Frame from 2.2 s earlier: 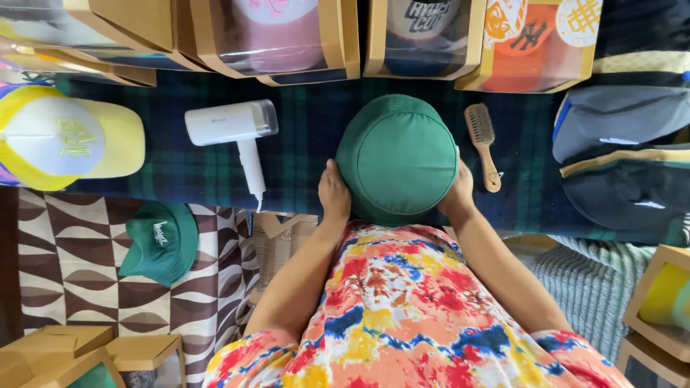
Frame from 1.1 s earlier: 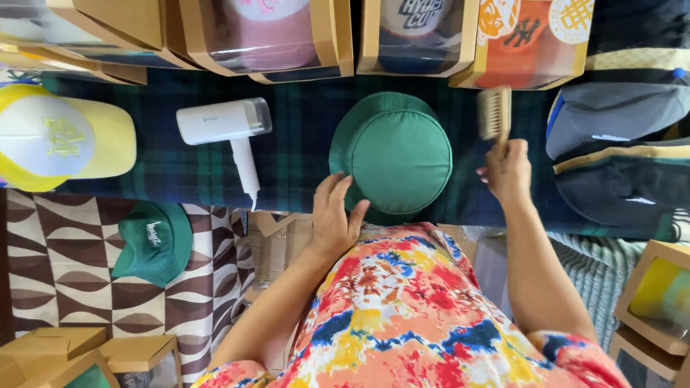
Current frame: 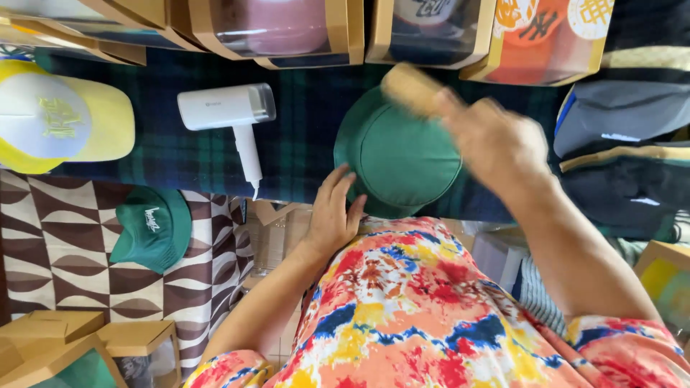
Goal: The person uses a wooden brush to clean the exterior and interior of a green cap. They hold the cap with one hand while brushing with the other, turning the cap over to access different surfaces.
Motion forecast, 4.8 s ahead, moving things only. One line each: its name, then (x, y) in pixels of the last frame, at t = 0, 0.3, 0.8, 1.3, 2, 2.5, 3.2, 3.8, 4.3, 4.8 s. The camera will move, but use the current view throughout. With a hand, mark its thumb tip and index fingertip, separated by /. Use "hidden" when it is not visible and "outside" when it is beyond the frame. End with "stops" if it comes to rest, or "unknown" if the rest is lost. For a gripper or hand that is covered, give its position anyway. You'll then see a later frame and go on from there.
wooden brush: (429, 100) (476, 132) (430, 208) (434, 92) (438, 91) (462, 130) (473, 166) (484, 141) (453, 109) (446, 82)
left hand: (359, 195)/(350, 173) (369, 209)/(367, 193) (370, 204)/(373, 202) (449, 196)/(457, 183) (448, 186)/(462, 167) stops
right hand: (445, 133)/(441, 125) (480, 164)/(481, 160) (458, 204)/(455, 203) (455, 103)/(446, 108) (461, 101)/(451, 104) (470, 136)/(464, 155) (476, 181)/(459, 195) (484, 158)/(472, 172) (468, 120)/(464, 138) (466, 93)/(462, 114)

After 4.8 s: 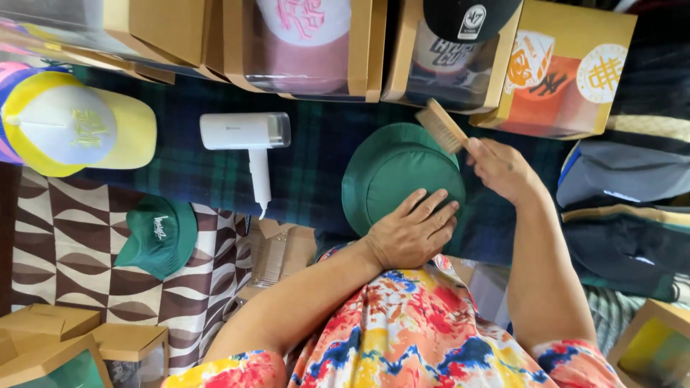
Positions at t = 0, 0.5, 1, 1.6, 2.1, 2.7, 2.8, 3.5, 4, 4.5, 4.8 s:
wooden brush: (453, 134) (470, 152) (412, 145) (367, 143) (356, 154) (338, 205) (337, 193) (360, 165) (354, 148) (402, 132) (416, 131)
left hand: (447, 237)/(458, 220) (455, 213)/(443, 186) (394, 156)/(382, 160) (362, 140)/(352, 151) (341, 172)/(339, 184) (330, 210)/(337, 226) (330, 210)/(340, 223) (342, 187)/(343, 190) (339, 159)/(339, 175) (393, 128)/(375, 144) (400, 124)/(379, 141)
right hand: (471, 144)/(466, 162) (474, 184)/(473, 182) (396, 213)/(396, 201) (394, 214)/(398, 201) (396, 209)/(398, 199) (398, 207)/(400, 198) (397, 206)/(399, 198) (395, 209)/(398, 200) (402, 214)/(400, 208) (433, 209)/(435, 199) (430, 208)/(432, 198)

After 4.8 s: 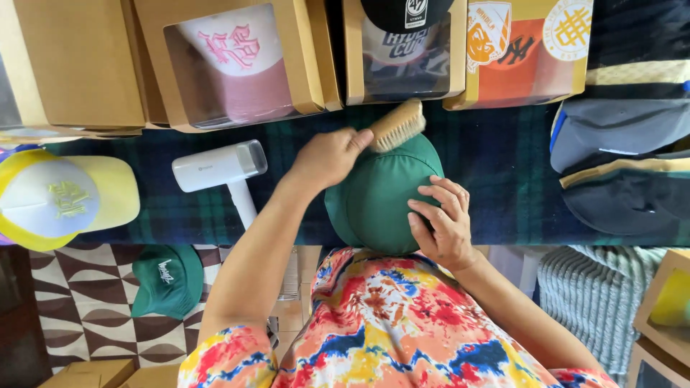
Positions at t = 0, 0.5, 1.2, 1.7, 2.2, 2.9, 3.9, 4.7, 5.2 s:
wooden brush: (383, 133) (418, 175) (436, 148) (474, 171) (459, 158) (434, 147) (382, 243) (414, 157) (450, 201)
left hand: (363, 130)/(349, 149) (405, 212)/(404, 203) (364, 236)/(365, 230) (359, 231)/(362, 226) (357, 231)/(359, 224) (362, 231)/(363, 223) (368, 246)/(372, 238) (370, 236)/(373, 231) (363, 241)/(369, 237)
right hand: (410, 212)/(410, 201) (406, 220)/(410, 183) (453, 159)/(446, 174) (476, 188)/(466, 197) (468, 170)/(453, 186) (451, 161)/(447, 180) (399, 240)/(421, 229) (429, 186)/(448, 183) (465, 220)/(479, 223)

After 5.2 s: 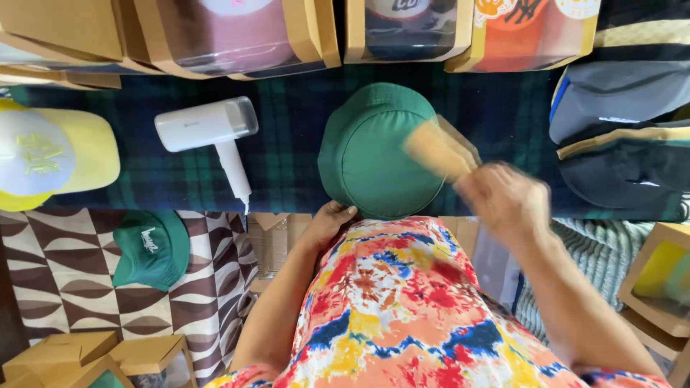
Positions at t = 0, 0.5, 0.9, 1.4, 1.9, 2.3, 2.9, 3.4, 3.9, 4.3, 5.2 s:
wooden brush: (453, 162) (464, 162) (463, 162) (446, 140) (436, 92) (410, 89) (483, 123) (420, 125) (378, 86) (343, 104) (326, 102)
left hand: (359, 206)/(365, 203) (359, 202)/(356, 194) (409, 192)/(411, 169) (407, 190)/(411, 168) (407, 189)/(411, 169) (408, 189)/(412, 169) (422, 174)/(415, 153) (404, 126)/(411, 93) (357, 93)/(366, 81) (332, 121)/(333, 105) (319, 127)/(316, 116)
right hand: (467, 180)/(481, 185) (457, 201)/(463, 206) (471, 178)/(454, 199) (459, 146)/(449, 161) (460, 99)/(457, 126) (433, 93)/(438, 123) (483, 147)/(475, 151) (390, 170)/(389, 158) (393, 164)/(394, 159) stops

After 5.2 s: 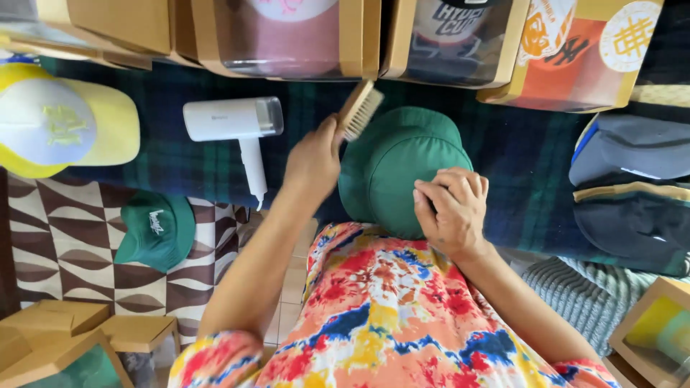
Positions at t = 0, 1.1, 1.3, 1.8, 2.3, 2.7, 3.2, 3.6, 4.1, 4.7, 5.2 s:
wooden brush: (351, 119) (344, 216) (354, 208) (349, 216) (383, 239) (393, 233) (417, 232) (414, 230) (438, 228) (415, 220) (494, 158)
left hand: (341, 143)/(339, 130) (342, 227)/(335, 210) (352, 229)/(345, 206) (366, 226)/(372, 220) (332, 203)/(344, 200) (352, 193)/(355, 197) (359, 204)/(361, 201) (360, 201)/(360, 199) (358, 197)/(360, 195) (364, 212)/(363, 207) (354, 213)/(354, 214)
right hand: (414, 191)/(415, 184) (394, 172)/(400, 137) (394, 170)/(400, 138) (377, 264)/(369, 233) (401, 257)/(406, 256) (420, 246)/(421, 242) (440, 245)/(448, 240) (436, 242)/(445, 239) (454, 251)/(462, 245) (436, 231)/(442, 225) (481, 192)/(487, 179)

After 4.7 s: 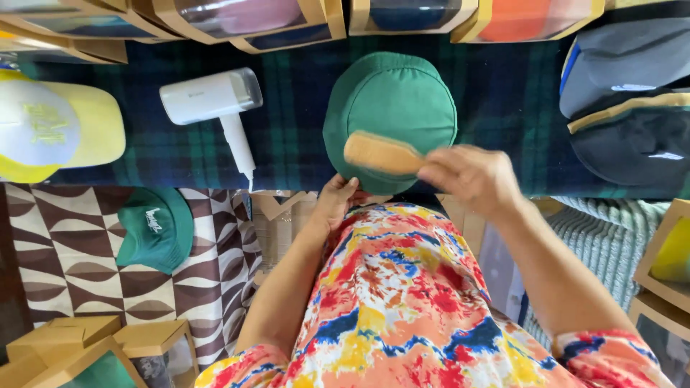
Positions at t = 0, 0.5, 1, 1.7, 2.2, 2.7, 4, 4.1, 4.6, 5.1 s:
wooden brush: (401, 160) (471, 80) (428, 140) (457, 96) (445, 132) (458, 133) (472, 116) (455, 96) (436, 89) (418, 41)
left hand: (357, 180)/(356, 176) (347, 184)/(348, 186) (382, 145)/(374, 112) (358, 145)/(352, 113) (410, 133)/(416, 103) (410, 131)/(417, 101) (413, 127)/(420, 100) (413, 127)/(420, 98) (413, 128)/(419, 99) (422, 70)/(399, 32)
right hand: (424, 167)/(429, 160) (464, 118)/(468, 104) (446, 167)/(453, 142) (465, 130)/(468, 116) (452, 148)/(440, 155) (465, 152)/(456, 156) (484, 135)/(474, 135) (472, 113)/(464, 110) (455, 94)/(451, 103) (401, 125)/(403, 91)

